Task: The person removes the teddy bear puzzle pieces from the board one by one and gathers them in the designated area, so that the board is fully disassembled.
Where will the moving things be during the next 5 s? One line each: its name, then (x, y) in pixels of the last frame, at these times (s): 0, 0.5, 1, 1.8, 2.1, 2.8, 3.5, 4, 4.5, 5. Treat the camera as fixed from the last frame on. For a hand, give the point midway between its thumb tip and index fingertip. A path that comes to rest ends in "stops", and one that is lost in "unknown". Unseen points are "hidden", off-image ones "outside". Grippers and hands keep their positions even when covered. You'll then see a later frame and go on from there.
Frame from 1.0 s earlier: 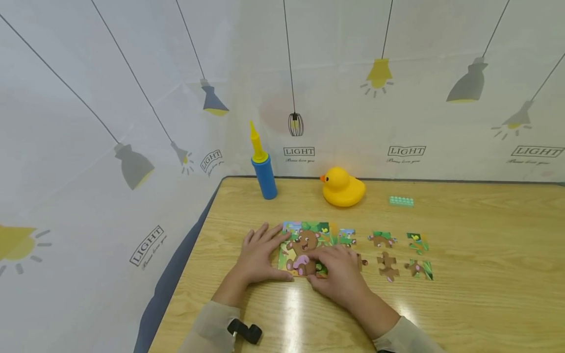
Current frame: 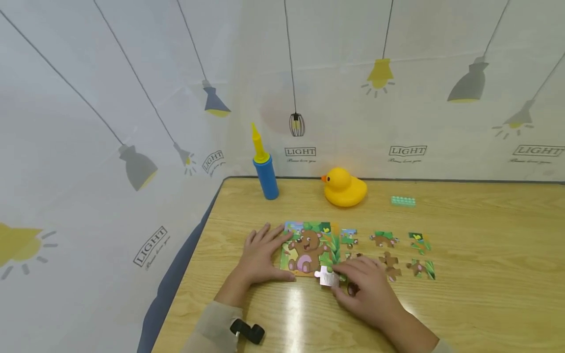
pink and brown puzzle piece: (329, 277) (365, 279) (400, 286) (399, 294) stops
right hand: (330, 274) (366, 278) (402, 285) (398, 292) (399, 294) (380, 282) (329, 263) stops

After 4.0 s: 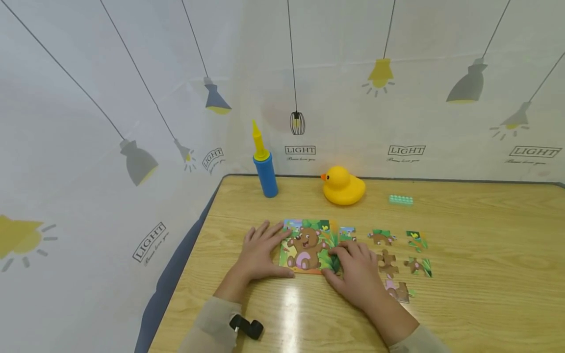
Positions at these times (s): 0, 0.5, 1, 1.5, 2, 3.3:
green leafy corner puzzle piece: (328, 262) (328, 262) (328, 262) (328, 262) (329, 263) (378, 278)
right hand: (324, 258) (324, 257) (325, 258) (324, 260) (326, 261) (378, 277)

